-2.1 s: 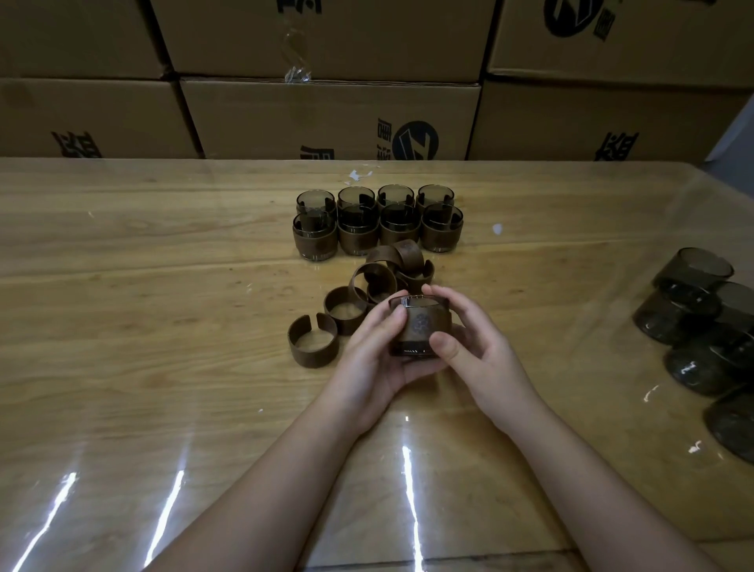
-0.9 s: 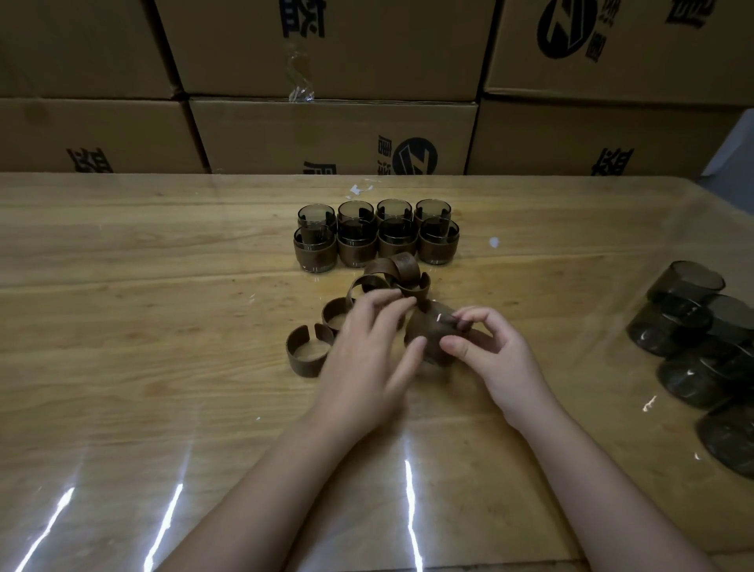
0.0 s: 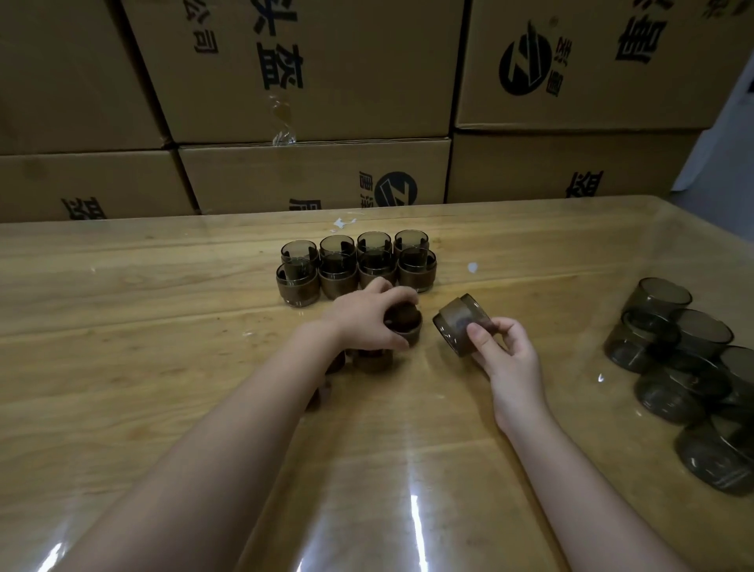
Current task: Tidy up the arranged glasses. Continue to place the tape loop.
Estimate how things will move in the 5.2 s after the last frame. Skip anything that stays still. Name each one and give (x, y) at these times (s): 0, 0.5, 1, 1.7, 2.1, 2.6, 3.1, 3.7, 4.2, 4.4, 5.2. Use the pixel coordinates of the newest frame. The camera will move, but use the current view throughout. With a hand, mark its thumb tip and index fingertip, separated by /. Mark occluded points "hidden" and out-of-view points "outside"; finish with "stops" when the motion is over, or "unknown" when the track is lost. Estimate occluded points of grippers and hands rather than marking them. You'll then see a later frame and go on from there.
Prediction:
smoked glass with brown sleeve: (463, 324) (460, 322) (461, 323) (361, 310) (294, 307) (300, 309) (299, 307) (296, 309) (290, 309) stops
smoked glass cup: (640, 341) (640, 341) (640, 341) (640, 341) (640, 341) (640, 341) (640, 341) (642, 330) (426, 305) (386, 331) (371, 347)
brown split ring sleeve: (356, 352) (363, 366) (366, 375) stops
brown split ring sleeve: (372, 357) (383, 387) stops
brown split ring sleeve: (370, 326) (378, 338) (382, 342) (382, 342) (382, 342) (382, 342) (382, 342) (382, 342) (382, 342) hidden hidden
brown split ring sleeve: (402, 315) (405, 335) stops
brown split ring sleeve: (406, 330) (416, 352) (415, 354) (415, 354) (415, 354) (415, 354) (415, 354) (415, 354) (415, 354) hidden hidden
left hand: (407, 342)/(416, 297) (395, 336)/(396, 305) (334, 328)/(356, 336) (375, 333)/(353, 266) (309, 318)/(278, 284) (309, 321)/(278, 288) (307, 323)/(279, 288) (298, 333)/(269, 290) (319, 333)/(326, 325) (362, 365)/(359, 321) (381, 386)/(350, 326)
right hand: (468, 325)/(478, 325) (471, 325)/(480, 324) (476, 323)/(479, 324) (435, 342)/(440, 312) (458, 335)/(450, 326) (448, 340)/(441, 331) (525, 323)/(534, 309) (586, 336)/(607, 332) (429, 359)/(415, 333) (430, 358)/(405, 350) (420, 361)/(398, 338)

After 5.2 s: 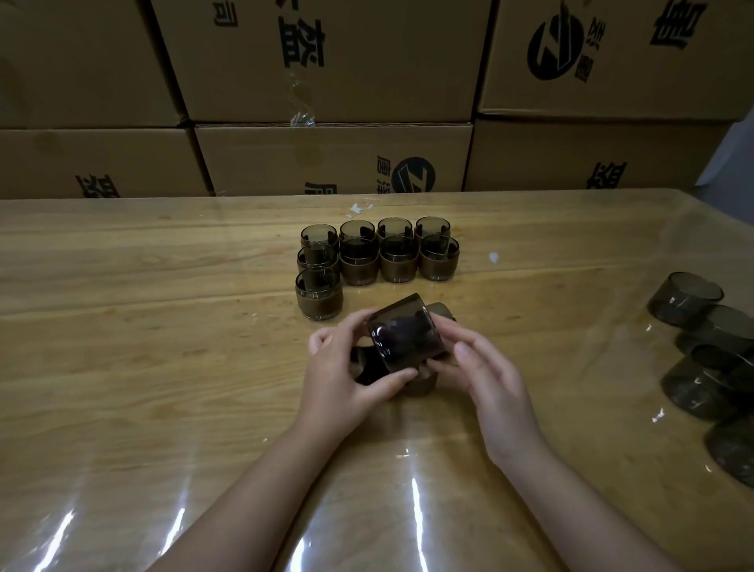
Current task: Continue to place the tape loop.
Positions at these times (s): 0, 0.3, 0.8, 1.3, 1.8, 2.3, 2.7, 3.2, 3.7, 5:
smoked glass cup: (405, 333) (400, 323) (422, 334) (397, 319) (396, 315) (426, 341) (382, 311) (419, 329) (413, 328) (426, 323)
left hand: (412, 372)/(381, 311) (409, 362)/(366, 294) (413, 364)/(389, 301) (401, 353)/(356, 288) (395, 345)/(363, 290) (420, 369)/(395, 308) (388, 343)/(343, 284) (407, 359)/(388, 302) (410, 361)/(369, 290) (441, 367)/(392, 300)
right hand: (452, 348)/(430, 325) (427, 363)/(422, 319) (446, 351)/(441, 301) (446, 351)/(422, 311) (448, 351)/(428, 310) (458, 342)/(433, 302) (440, 350)/(417, 314) (458, 342)/(437, 302) (430, 356)/(415, 337) (434, 354)/(413, 346)

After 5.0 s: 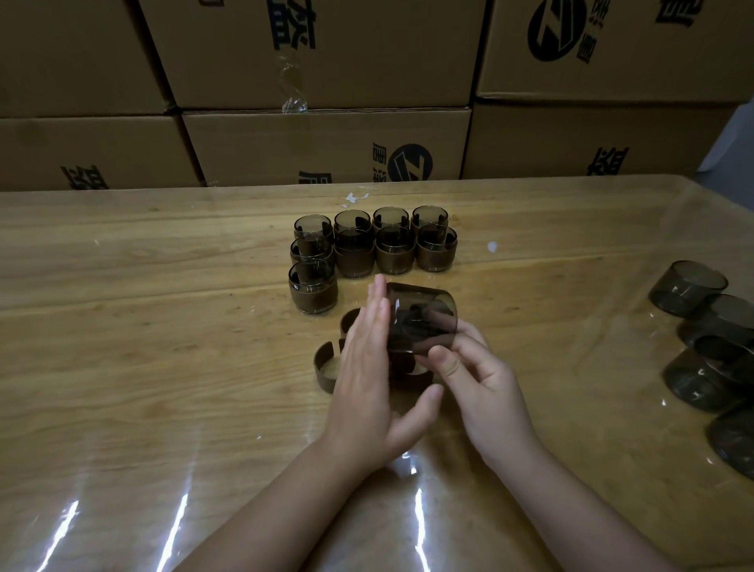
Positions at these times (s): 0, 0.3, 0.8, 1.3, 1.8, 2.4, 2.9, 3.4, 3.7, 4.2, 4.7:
smoked glass cup: (421, 320) (446, 304) (409, 329) (401, 331) (421, 323) (415, 298) (375, 294) (407, 258) (362, 232) (331, 255) (322, 268)
brown split ring sleeve: (329, 367) (329, 367) (329, 367) (329, 367) (329, 367) (329, 367) (329, 367) (329, 367) (329, 367) (329, 367) (305, 367)
left hand: (437, 363)/(386, 294) (454, 388)/(424, 310) (413, 338)/(375, 270) (405, 305)/(410, 294) (391, 301)/(408, 292) (415, 269)/(424, 269) (373, 253)/(396, 261) (440, 270)/(372, 221) (402, 248)/(367, 219) (364, 266)/(327, 230) (350, 274)/(329, 248)
right hand: (431, 350)/(408, 342) (460, 330)/(440, 314) (423, 356)/(399, 348) (419, 360)/(404, 362) (418, 337)/(425, 328) (412, 249)/(383, 266) (369, 295)/(357, 286) (429, 240)/(387, 233) (451, 251)/(441, 243) (411, 295)/(420, 272) (328, 371)/(323, 368)

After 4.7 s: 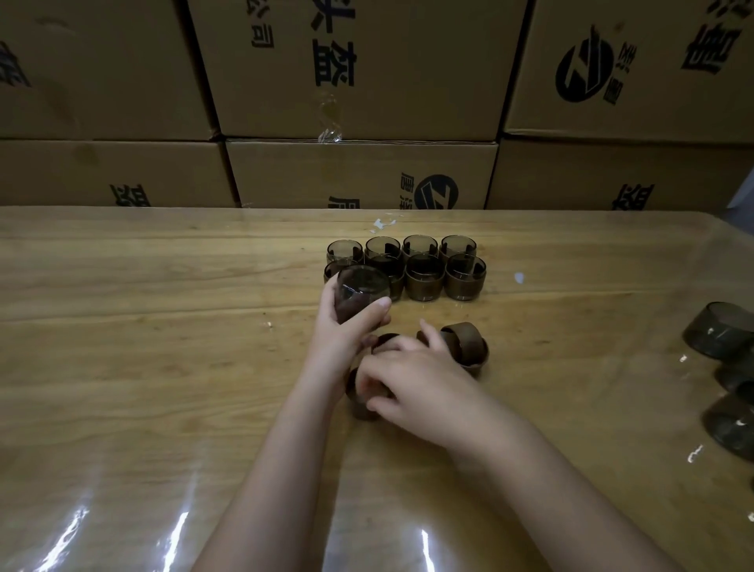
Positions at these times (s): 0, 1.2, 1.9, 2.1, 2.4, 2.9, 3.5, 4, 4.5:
smoked glass cup: (362, 294) (408, 307) (431, 310) (432, 313) (439, 314) (452, 306) (443, 314) (447, 330) (457, 341)
brown split ring sleeve: (363, 394) (439, 291) (449, 313) (448, 317) (453, 319) (463, 309) (457, 324) (464, 335) (476, 338)
left hand: (390, 301)/(368, 274) (390, 282)/(413, 290) (411, 295)/(419, 283) (405, 293)/(416, 281) (414, 293)/(421, 278) (438, 290)/(427, 270) (432, 272)/(456, 289) (426, 274)/(454, 307) (428, 268)/(443, 326)
right hand: (363, 396)/(359, 392) (418, 314)/(402, 309) (460, 260)/(423, 266) (463, 269)/(426, 272) (474, 269)/(430, 275) (493, 259)/(447, 273) (469, 270)/(438, 263) (459, 270)/(425, 261) (485, 248)/(456, 285)

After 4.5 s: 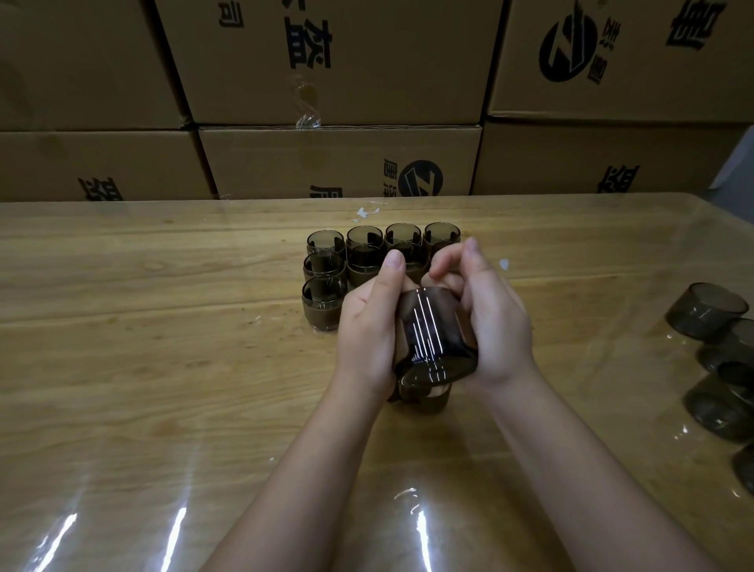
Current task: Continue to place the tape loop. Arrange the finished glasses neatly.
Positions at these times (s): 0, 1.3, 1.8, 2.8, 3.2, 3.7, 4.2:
smoked glass cup: (434, 334) (442, 302) (444, 322) (432, 308) (360, 266) (377, 289) (373, 296)
brown split ring sleeve: (434, 337) (442, 302) (445, 323) (432, 318) (360, 279) (378, 298) (373, 306)
left hand: (402, 258)/(418, 319) (405, 264)/(441, 274) (410, 251)/(441, 297) (447, 332)/(424, 261) (386, 286)/(345, 230) (393, 303)/(359, 260) (322, 297)/(303, 275)
right hand: (460, 236)/(430, 276) (466, 241)/(454, 287) (482, 239)/(465, 310) (475, 246)/(447, 274) (523, 299)/(499, 315) (504, 300)/(487, 319) (501, 299)/(485, 320)

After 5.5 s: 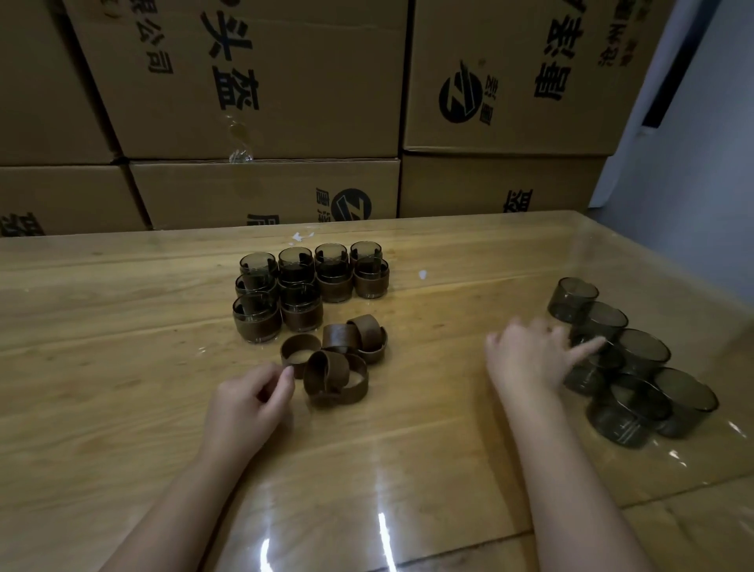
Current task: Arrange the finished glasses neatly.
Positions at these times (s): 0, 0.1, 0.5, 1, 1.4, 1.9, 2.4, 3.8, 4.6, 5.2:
smoked glass cup: (594, 368) (595, 365) (566, 356) (516, 335) (342, 339) (335, 348) (316, 336) (361, 361) (357, 354) (373, 336)
left hand: (290, 375)/(289, 390) (294, 369)/(288, 389) (294, 375)/(295, 388) (299, 369)/(300, 388) (333, 369)/(310, 323) (314, 355)/(316, 331) (329, 363)/(284, 325) (365, 388)/(324, 329) (358, 384)/(324, 327) (351, 383)/(339, 336)
right hand: (495, 335)/(512, 337) (511, 346)/(521, 364) (490, 310)/(496, 332) (508, 340)/(497, 312) (351, 361)/(331, 337) (343, 364)/(350, 312) (345, 363)/(344, 322) (373, 331)/(350, 315) (378, 329)/(353, 307) (373, 332)/(365, 320)

